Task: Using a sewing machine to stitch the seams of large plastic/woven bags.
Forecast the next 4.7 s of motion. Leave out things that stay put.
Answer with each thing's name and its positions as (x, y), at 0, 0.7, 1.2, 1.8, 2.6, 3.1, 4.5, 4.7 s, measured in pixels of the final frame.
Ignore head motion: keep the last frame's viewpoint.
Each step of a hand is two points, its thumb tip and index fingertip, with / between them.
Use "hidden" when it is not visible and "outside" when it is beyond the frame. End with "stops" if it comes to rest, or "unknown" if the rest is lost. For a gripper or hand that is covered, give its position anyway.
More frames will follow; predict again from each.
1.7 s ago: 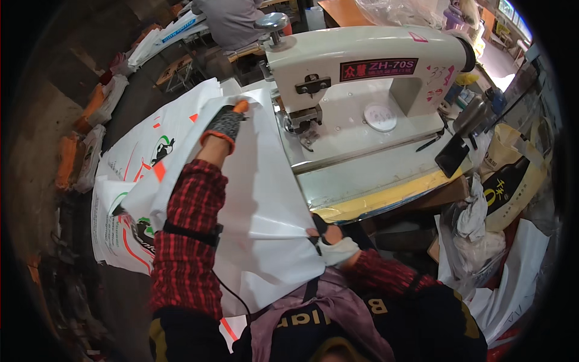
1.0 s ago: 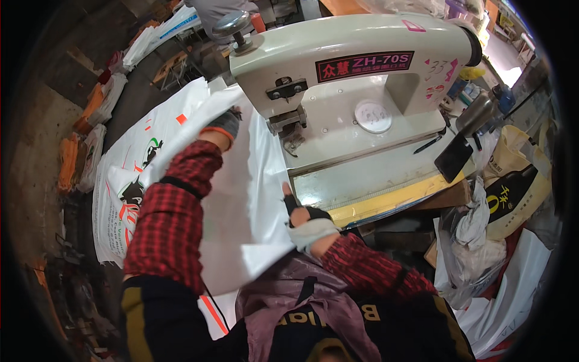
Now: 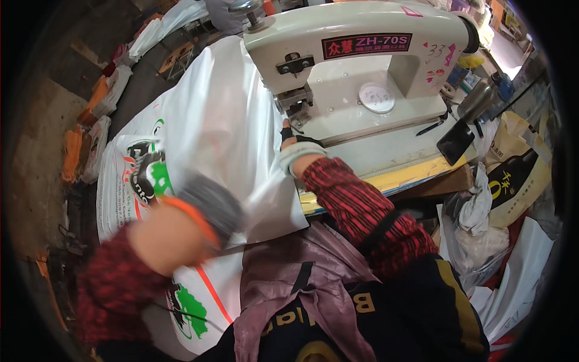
white printed woven bag: (213, 149) (205, 174) (196, 163) (217, 172) (215, 177) (185, 145) (119, 205) (106, 203)
left hand: (216, 221)/(220, 215) (285, 287)/(284, 282) (281, 243)/(282, 238) (285, 297)/(282, 293) (303, 279)/(299, 278) (273, 166)/(276, 159) (189, 254)/(197, 251) (165, 282)/(165, 282)
right hand: (283, 148)/(296, 150) (292, 220)/(287, 202) (278, 157)/(288, 165) (296, 219)/(304, 215) (290, 189)/(290, 180) (298, 154)/(295, 162) (87, 64)/(79, 44) unknown

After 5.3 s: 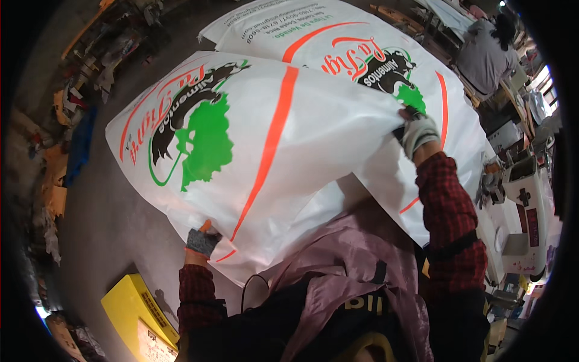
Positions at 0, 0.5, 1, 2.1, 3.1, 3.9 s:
white printed woven bag: (244, 149) (261, 184) (282, 189) (472, 283) stops
white printed woven bag: (380, 77) (380, 77) (380, 77) (405, 115) (396, 147) (396, 140)
left hand: (200, 221)/(202, 213) (185, 244)/(179, 245) (246, 266)/(246, 255) (443, 193)/(436, 174) (449, 148)/(443, 136) (435, 118)/(433, 115)
right hand: (403, 117)/(401, 111) (367, 197)/(367, 196) (367, 192)/(372, 187) (387, 256)/(380, 251) (460, 198)/(457, 202) (462, 225)/(468, 215)

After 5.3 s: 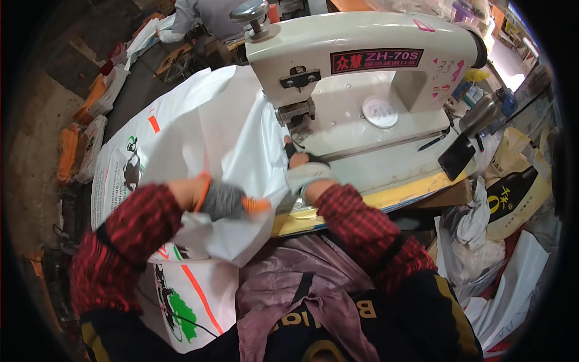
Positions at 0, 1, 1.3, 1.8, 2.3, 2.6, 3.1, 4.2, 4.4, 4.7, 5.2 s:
white printed woven bag: (208, 163) (200, 202) (208, 190) (208, 199) (208, 186) (205, 202) (182, 154) (106, 233) (92, 243) (86, 263) (145, 327)
left hand: (240, 224)/(232, 219) (287, 294)/(289, 286) (275, 311)/(275, 306) (283, 295)/(284, 288) (266, 219)/(277, 210) (268, 308)/(264, 304) (279, 180)/(275, 178) (184, 258)/(198, 265) (187, 248)/(189, 243) (135, 288)/(137, 284) outside
right hand: (294, 180)/(281, 158) (284, 194)/(290, 169) (293, 218)/(294, 211) (284, 201)/(289, 196) (295, 215)/(294, 188) (299, 225)/(296, 193) (294, 168)/(290, 155) (161, 19)/(167, 34) outside outside (195, 214)/(192, 204)

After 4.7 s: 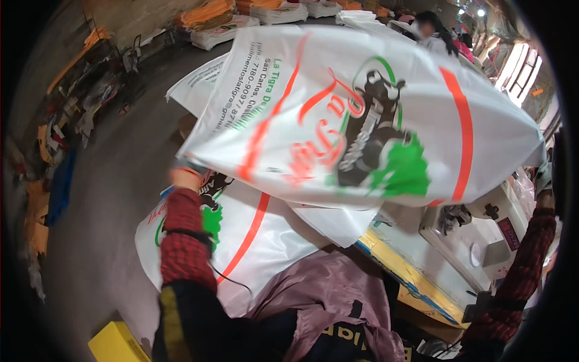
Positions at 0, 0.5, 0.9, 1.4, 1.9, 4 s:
white printed woven bag: (362, 127) (193, 215) (222, 233) (233, 240) (330, 284) (330, 284)
white printed woven bag: (204, 86) (204, 86) (204, 86) (204, 86) (312, 129) (334, 161)
left hand: (187, 156)/(190, 155) (118, 265)/(127, 251) (159, 276)/(161, 280) (216, 321)/(215, 306) (362, 186)/(365, 170) (412, 130)/(402, 129)
right hand: (535, 172)/(537, 165) (348, 192)/(351, 182) (337, 257)/(338, 248) (325, 233)/(328, 227) (340, 248)/(341, 244) (422, 247)/(426, 237)

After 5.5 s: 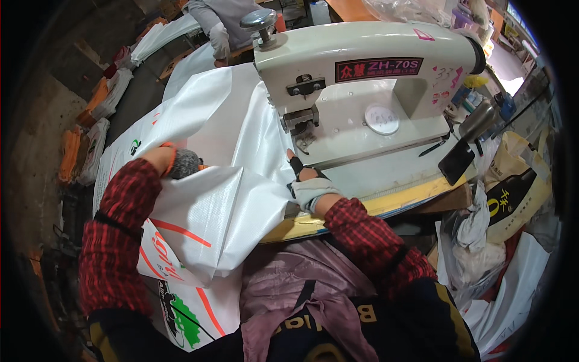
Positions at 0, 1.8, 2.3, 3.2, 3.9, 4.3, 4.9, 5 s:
white printed woven bag: (217, 186) (172, 179) (179, 184) (186, 192) (211, 193) (208, 188) (207, 176) (210, 175)
left hand: (208, 185)/(202, 173) (271, 262)/(278, 250) (290, 278)/(291, 258) (310, 287)/(308, 280) (269, 301)/(266, 296) (293, 288)/(296, 278) (266, 271)/(264, 268) (291, 263)/(289, 261)
right hand: (297, 196)/(296, 168) (294, 196)/(301, 168) (298, 213)/(302, 186) (301, 222)/(299, 202) (304, 231)/(305, 212) (293, 186)/(300, 178) (290, 180)/(295, 161) (289, 169)/(296, 154)

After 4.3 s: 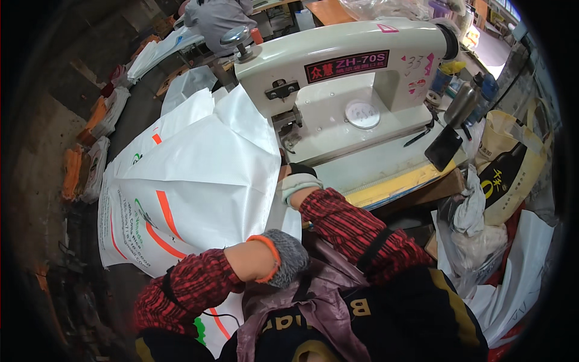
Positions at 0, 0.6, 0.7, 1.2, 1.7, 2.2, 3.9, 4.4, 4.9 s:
white printed woven bag: (204, 190) (202, 180) (205, 179) (215, 164) (207, 190) (212, 199) (137, 203) (137, 221) (171, 315)
left hand: (287, 278)/(289, 269) (259, 262)/(258, 260) (284, 254)/(282, 253) (265, 210)/(239, 189) (290, 273)/(289, 271) (272, 281)/(275, 273) (201, 250)/(205, 251) (124, 308)/(127, 310) outside
right hand: (283, 185)/(289, 177) (280, 179)/(283, 162) (278, 169)/(284, 155) (294, 192)/(293, 166) (282, 187)/(284, 183) (281, 197)/(288, 194) (156, 107)/(163, 92) outside (199, 222)/(196, 217)

